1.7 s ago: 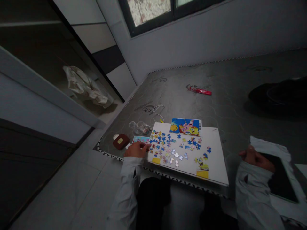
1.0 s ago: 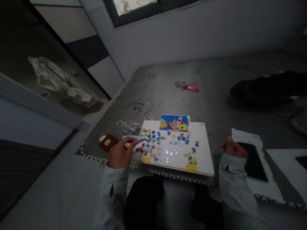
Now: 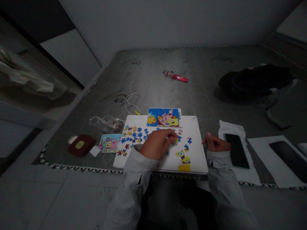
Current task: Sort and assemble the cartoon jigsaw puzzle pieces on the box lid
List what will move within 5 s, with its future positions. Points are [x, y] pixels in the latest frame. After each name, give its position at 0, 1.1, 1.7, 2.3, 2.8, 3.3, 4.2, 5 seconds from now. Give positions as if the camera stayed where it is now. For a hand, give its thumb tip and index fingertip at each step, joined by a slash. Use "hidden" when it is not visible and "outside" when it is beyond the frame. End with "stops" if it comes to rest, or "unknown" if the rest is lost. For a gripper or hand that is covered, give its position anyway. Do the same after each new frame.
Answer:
yellow jigsaw piece: [179, 137] [177, 146] [176, 145] [176, 145] [177, 148] stops
left hand: [174, 138]/[177, 138] [174, 143]/[178, 144] [175, 141]/[177, 141] [176, 140]/[179, 141] [178, 144]/[177, 145] [179, 145]/[178, 145] [178, 146]/[177, 144] [177, 149]/[177, 144]
right hand: [207, 133]/[202, 142] [207, 133]/[202, 142] [207, 133]/[202, 143] [207, 133]/[202, 143] [206, 134]/[202, 144] [206, 134]/[202, 144] [206, 134]/[202, 143] [197, 138]/[199, 140]

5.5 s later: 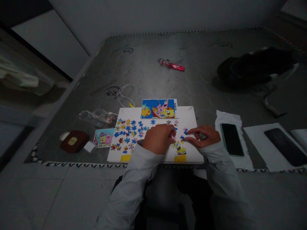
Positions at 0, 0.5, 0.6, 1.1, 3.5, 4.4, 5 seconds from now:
red-brown jigsaw piece: [113, 147] [113, 147] [113, 147] [113, 147] [113, 149] [144, 124] [180, 137]
left hand: [173, 141]/[173, 136] [178, 146]/[175, 140] [177, 145]/[174, 140] [177, 145]/[175, 139] [114, 150]/[108, 147] [145, 126]/[147, 127] [176, 135]/[177, 137]
right hand: [184, 138]/[187, 133] [181, 139]/[184, 134] [182, 139]/[184, 134] [182, 138]/[184, 135] [194, 127]/[195, 126] [193, 130]/[192, 131] [182, 140]/[183, 137]

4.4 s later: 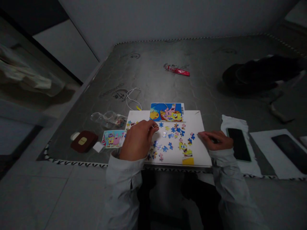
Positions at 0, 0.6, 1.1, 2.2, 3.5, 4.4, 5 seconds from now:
red-brown jigsaw piece: [155, 127] [188, 140] [188, 141] [187, 142] [186, 142] [184, 143] [188, 141]
left hand: [155, 128]/[157, 129] [184, 138]/[185, 139] [185, 139]/[184, 139] [185, 141]/[183, 140] [183, 141]/[181, 140] [184, 148]/[178, 149] [188, 154]/[179, 151]
right hand: [201, 133]/[199, 134] [190, 143]/[190, 140] [190, 144]/[190, 138] [189, 145]/[189, 139] [189, 142]/[189, 143] [192, 141]/[189, 144] [202, 135]/[194, 138]

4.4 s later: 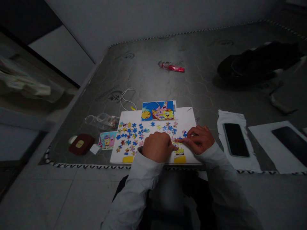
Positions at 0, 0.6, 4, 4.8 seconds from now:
left hand: [175, 147]/[169, 148] [179, 152]/[170, 150] [124, 127]/[125, 123] [125, 127]/[125, 124]
right hand: [182, 139]/[181, 142] [191, 133]/[185, 136] unknown

